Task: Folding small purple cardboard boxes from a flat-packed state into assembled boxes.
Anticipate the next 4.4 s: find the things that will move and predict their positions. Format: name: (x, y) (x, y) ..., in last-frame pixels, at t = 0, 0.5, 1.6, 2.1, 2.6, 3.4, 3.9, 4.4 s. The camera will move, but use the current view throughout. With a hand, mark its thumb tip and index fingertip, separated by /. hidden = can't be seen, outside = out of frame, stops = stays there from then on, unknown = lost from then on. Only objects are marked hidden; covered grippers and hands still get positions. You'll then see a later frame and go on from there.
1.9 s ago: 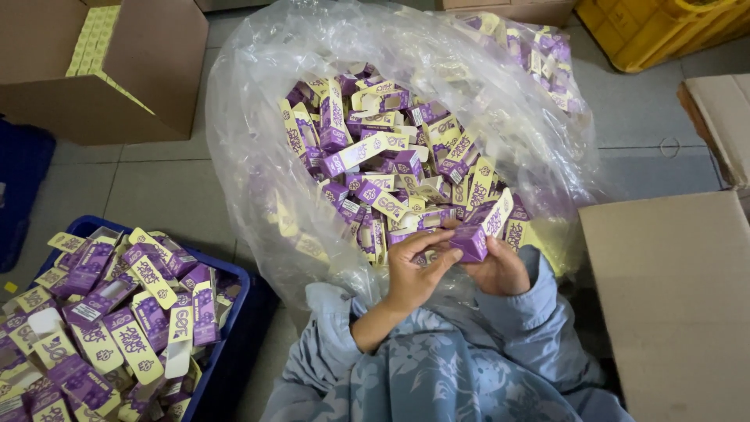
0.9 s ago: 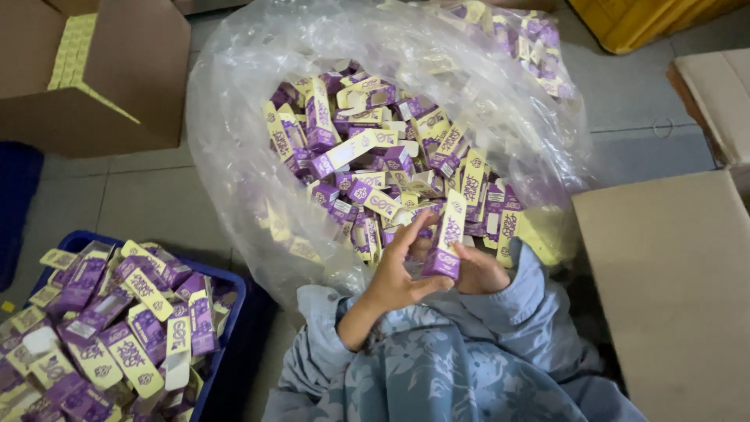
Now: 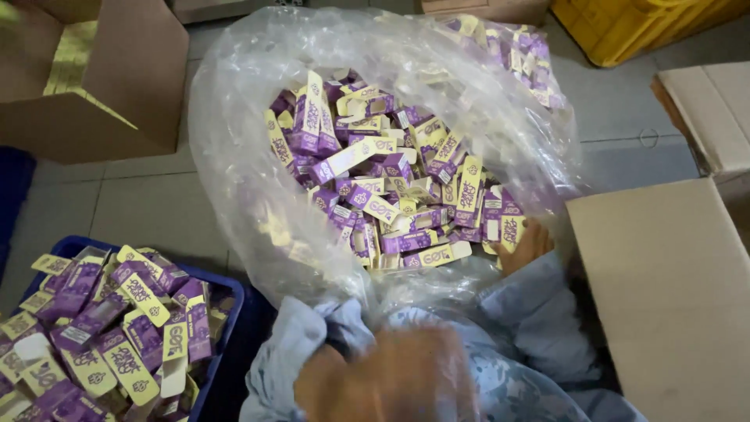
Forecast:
purple and yellow cardboard box: (504, 229) (523, 229) (408, 211) (416, 219) (421, 247) (446, 251) (427, 240) (425, 229)
left hand: (415, 383)/(431, 322) outside (437, 253)/(426, 207) (424, 230)/(426, 224) (434, 247)/(442, 243) (428, 292)/(446, 249) (439, 245)/(430, 243) (431, 236)/(419, 228)
right hand: (492, 244)/(524, 221) (531, 240)/(538, 233) (421, 262)/(422, 217) (421, 256)/(428, 221) (435, 241)/(431, 249) (459, 251)/(454, 254) (436, 250)/(435, 237) (426, 240)/(460, 186)

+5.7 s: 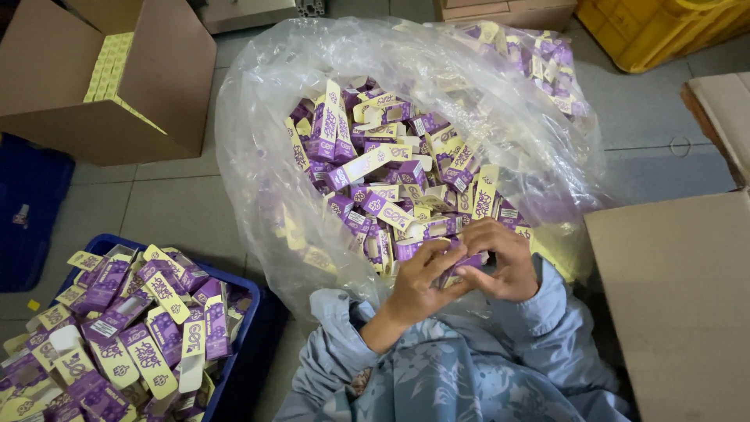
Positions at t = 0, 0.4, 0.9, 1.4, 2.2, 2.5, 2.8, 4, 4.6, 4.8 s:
purple and yellow cardboard box: (462, 263) (452, 251) (447, 248) (442, 244) (424, 226) (425, 224) (429, 222) (419, 219) (419, 216) (421, 225)
left hand: (471, 269)/(466, 245) (464, 262)/(457, 240) (461, 258)/(458, 249) (442, 247)/(437, 234) (433, 227)/(439, 222) (437, 228)/(443, 227) (440, 233)/(451, 230) (435, 239)/(441, 236) (438, 240)/(448, 235) (439, 244)/(446, 234)
right hand: (455, 265)/(467, 249) (459, 253)/(463, 242) (456, 257)/(459, 252) (452, 250)/(458, 243) (451, 244)/(450, 237) (452, 246)/(453, 240) (455, 249)/(458, 244) (451, 244)/(440, 221) (450, 246)/(440, 216) (452, 243)/(438, 214)

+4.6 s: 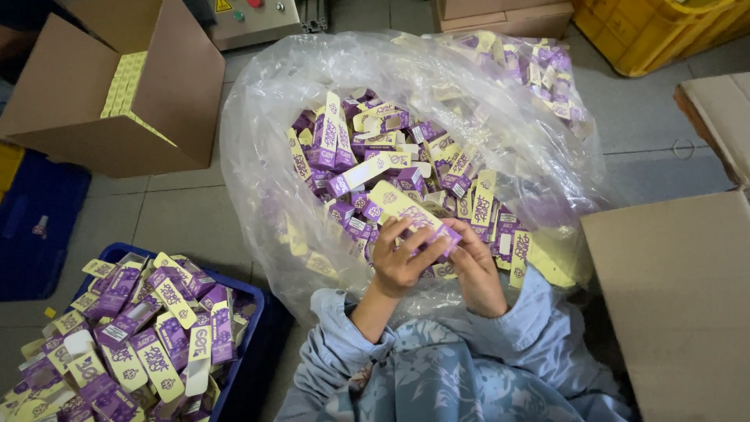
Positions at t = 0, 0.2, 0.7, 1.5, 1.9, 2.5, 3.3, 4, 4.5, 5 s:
purple and yellow cardboard box: (420, 220) (421, 230) (416, 235) (420, 231) (429, 229) (415, 214) (434, 236) (435, 240) stops
left hand: (437, 244)/(447, 239) (439, 248)/(445, 238) (440, 251)/(446, 244) (405, 201)/(411, 205) (407, 204)/(428, 212) (381, 199)/(386, 199) (439, 244)/(440, 228) (448, 248)/(440, 236) (449, 250)/(440, 235) (447, 252)/(441, 246)
right hand: (451, 250)/(441, 221) (453, 247)/(439, 218) (450, 249)/(444, 224) (466, 229)/(456, 218) (441, 248)/(435, 215) (459, 239)/(469, 228) (453, 227)/(459, 245) (463, 229)/(464, 260) (465, 228)/(483, 265) (463, 227)/(461, 261)

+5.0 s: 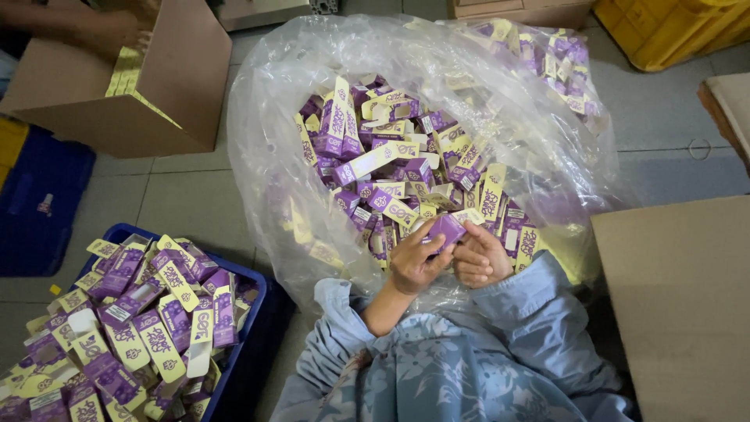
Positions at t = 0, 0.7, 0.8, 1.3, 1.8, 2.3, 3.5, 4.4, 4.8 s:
purple and yellow cardboard box: (445, 231) (387, 108) (363, 133) stops
purple and yellow cardboard box: (520, 241) (520, 241) (515, 227) (536, 237) (423, 230) (426, 213) (438, 230) (439, 246) (446, 251)
left hand: (452, 243)/(446, 237) (394, 141)/(337, 110) (415, 162)/(354, 121) (454, 241)/(444, 215) (455, 252)/(448, 209) (450, 218)/(441, 219) (447, 247)/(436, 204) (454, 264)/(434, 223) (463, 261)/(447, 225)
right hand: (469, 219)/(465, 252) (462, 250)/(460, 231) (482, 236)/(496, 223) (544, 239)/(552, 241) (426, 278)/(425, 222) (426, 236)/(429, 241) (446, 233)/(447, 203) (442, 255)/(465, 231) (443, 254)/(457, 245)

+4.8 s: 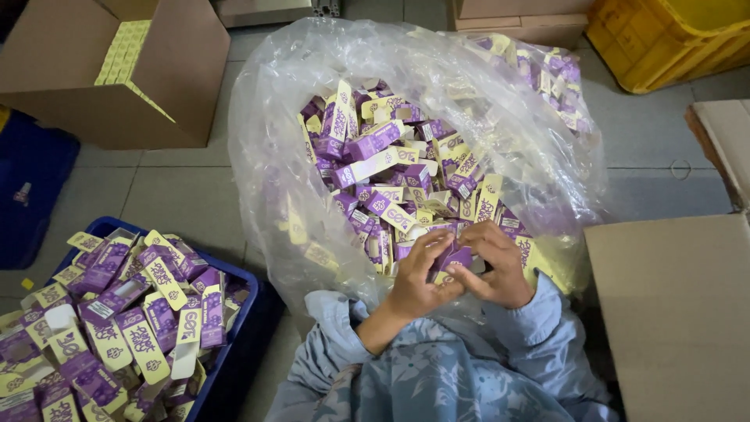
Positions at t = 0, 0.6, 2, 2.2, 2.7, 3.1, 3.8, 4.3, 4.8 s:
purple and yellow cardboard box: (454, 261) (452, 259) (447, 276) (447, 273) (445, 271) (444, 273) (444, 273) (438, 274) (436, 266)
left hand: (466, 272)/(452, 235) (468, 273)/(452, 250) (462, 288)/(455, 283) (455, 277)/(451, 281) (447, 279)/(454, 277) (442, 276)/(458, 263) (445, 273)/(457, 264) (445, 270)/(459, 262) (444, 266)/(453, 257)
right hand: (445, 264)/(460, 255) (459, 268)/(471, 252) (471, 297)/(460, 292) (467, 287)/(467, 282) (448, 293)/(453, 270) (447, 292)/(454, 274) (454, 288)/(453, 278) (451, 285)/(452, 283) (447, 276)/(457, 266)

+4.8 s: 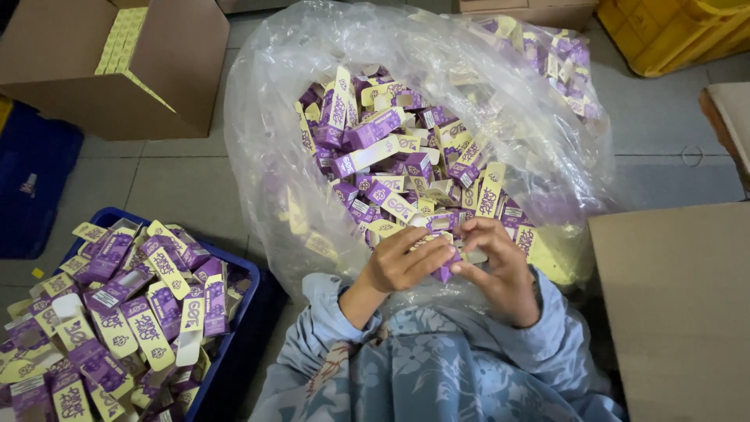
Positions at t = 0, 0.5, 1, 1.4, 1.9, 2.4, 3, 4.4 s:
purple and yellow cardboard box: (436, 256) (437, 245) (430, 226) (426, 222) (445, 235) (469, 217) (476, 222) (434, 142)
left hand: (444, 255)/(454, 246) (452, 249)/(451, 231) (443, 230)/(430, 200) (408, 187)/(436, 204) (428, 203)/(444, 216) (428, 210)/(441, 206) (433, 219)/(442, 207) (458, 214)/(449, 196)
right hand: (448, 266)/(458, 255) (448, 250)/(454, 240) (443, 246)/(445, 220) (432, 248)/(432, 216) (444, 232)/(450, 225) (446, 230)/(457, 192) (441, 234)/(459, 194) (529, 242)/(549, 231)

